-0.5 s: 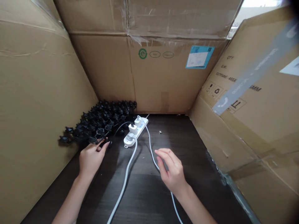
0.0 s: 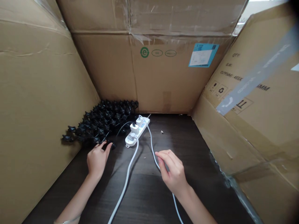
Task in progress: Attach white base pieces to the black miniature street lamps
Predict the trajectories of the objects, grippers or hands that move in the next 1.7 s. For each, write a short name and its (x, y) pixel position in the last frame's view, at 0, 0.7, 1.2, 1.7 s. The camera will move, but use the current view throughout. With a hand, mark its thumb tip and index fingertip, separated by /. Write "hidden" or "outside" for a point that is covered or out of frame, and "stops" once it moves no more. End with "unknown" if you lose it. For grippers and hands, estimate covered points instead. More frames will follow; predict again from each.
left hand: (111, 143)/(107, 142) (112, 141)/(108, 138) (110, 142)/(105, 141) (88, 156)/(88, 148)

